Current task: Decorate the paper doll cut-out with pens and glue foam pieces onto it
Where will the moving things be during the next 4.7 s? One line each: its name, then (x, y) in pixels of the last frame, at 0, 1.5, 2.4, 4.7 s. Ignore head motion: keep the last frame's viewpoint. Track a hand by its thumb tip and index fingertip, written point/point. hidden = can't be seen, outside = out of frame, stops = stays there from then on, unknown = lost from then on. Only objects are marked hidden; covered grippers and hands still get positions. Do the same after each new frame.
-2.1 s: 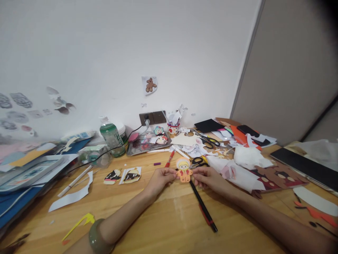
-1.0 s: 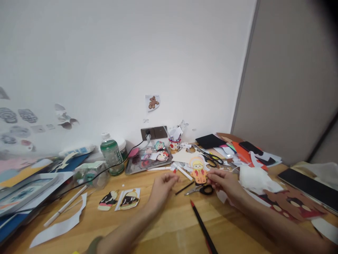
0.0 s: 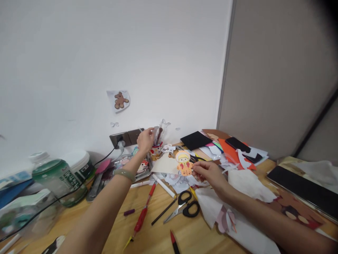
orange paper doll cut-out: (184, 163) (186, 166) (166, 113) (159, 108)
pink doll reference picture: (154, 134) (145, 106) stops
left hand: (153, 134)/(154, 129) (142, 102)/(145, 102) (141, 109)/(144, 110) (200, 168)/(201, 168)
right hand: (193, 167)/(193, 172) (195, 167)/(195, 170) (172, 115)/(170, 116) (165, 111)/(162, 112)

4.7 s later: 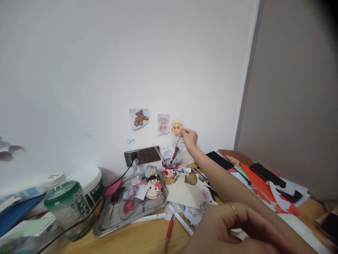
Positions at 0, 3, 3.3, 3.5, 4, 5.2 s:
orange paper doll cut-out: (177, 127) (178, 135) (185, 145) (193, 161) outside hidden
right hand: (183, 131)/(180, 130) (185, 137)/(183, 138) (195, 149)/(191, 150) (206, 165)/(200, 164) outside outside

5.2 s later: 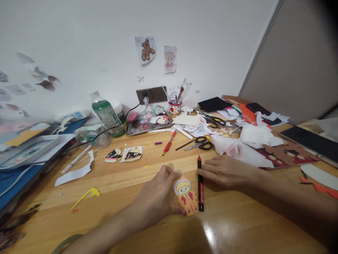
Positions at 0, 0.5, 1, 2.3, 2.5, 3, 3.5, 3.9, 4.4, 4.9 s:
orange paper doll cut-out: (185, 195) (186, 188) (186, 188) (185, 189) (185, 191) (186, 155) (167, 124) (161, 125) stops
black and red marker: (200, 184) (208, 170) (210, 176) (199, 178) (197, 179) (205, 151) (202, 146) (196, 191) (199, 179) (192, 186)
left hand: (186, 216)/(184, 178) (185, 198)/(182, 170) (178, 191)/(184, 190) unknown
right hand: (205, 175)/(201, 175) (205, 163)/(204, 165) (195, 170)/(186, 168) (197, 211)/(184, 168) (194, 211)/(184, 173) (190, 166)/(191, 145) (190, 151)/(189, 143) (182, 200)/(175, 180) (186, 171)/(181, 171) (186, 171)/(178, 170)

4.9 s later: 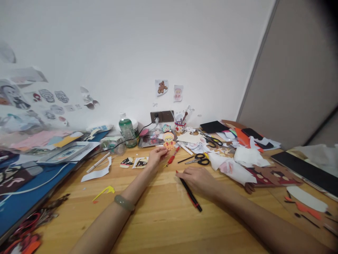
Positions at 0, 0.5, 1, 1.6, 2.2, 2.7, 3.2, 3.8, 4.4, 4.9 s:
orange paper doll cut-out: (169, 142) (187, 154) (187, 163) (173, 150) (161, 144) (161, 144) (168, 156) (162, 152) (161, 141) (154, 132)
black and red marker: (190, 193) (190, 193) (190, 193) (190, 193) (191, 188) (193, 157) (191, 120) (184, 116) (174, 119) (174, 119)
left hand: (170, 151)/(167, 149) (185, 161)/(183, 160) (186, 158)/(185, 157) (172, 147)/(171, 148) (159, 141)/(159, 140) (160, 142)/(159, 141) (167, 151)/(166, 152) (161, 146)/(161, 149) (159, 136)/(159, 137) (151, 128)/(152, 129)
right hand: (184, 179)/(178, 178) (194, 152)/(192, 152) (190, 159)/(190, 161) (199, 148)/(195, 148) (185, 182)/(190, 185) (193, 157)/(192, 158) (190, 121)/(190, 121) (182, 120)/(184, 119) (181, 140)/(181, 141) (185, 143)/(184, 143)

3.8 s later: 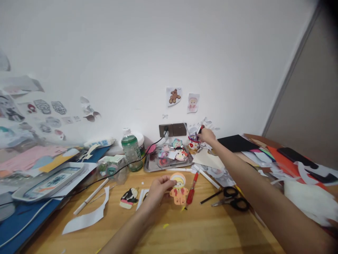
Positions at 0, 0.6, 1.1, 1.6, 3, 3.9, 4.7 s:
orange paper doll cut-out: (179, 189) (176, 171) (167, 158) (166, 156) (191, 233) stops
black and red marker: (201, 131) (191, 136) stops
purple pen cap: (179, 188) (179, 188) (179, 188) (179, 188) (180, 188) (180, 181) (175, 158)
thick white marker: (209, 179) (209, 179) hidden hidden hidden hidden (196, 145)
thin white pen: (180, 170) (180, 170) (180, 170) (175, 170) (196, 132) hidden hidden
purple pen: hidden hidden hidden hidden hidden (194, 137) (191, 159)
left hand: (179, 181)/(178, 183) (175, 165)/(174, 165) (165, 154)/(165, 154) (163, 152)/(163, 152) (178, 192)/(179, 188) (178, 182)/(179, 182) (177, 160)/(175, 156)
right hand: (198, 135)/(200, 134) (202, 166)/(201, 166) (206, 169)/(205, 169) (183, 169)/(180, 170) (202, 133)/(200, 130) (195, 140)/(195, 138) (194, 163)/(190, 160)

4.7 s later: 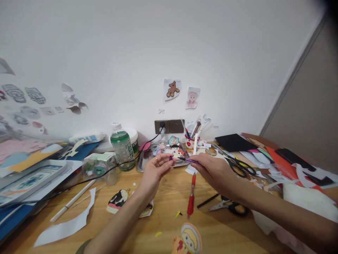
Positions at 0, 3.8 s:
purple pen cap: (171, 158) (195, 125)
purple pen: (189, 160) (194, 132)
right hand: (193, 165)/(188, 162) (195, 127)/(198, 128)

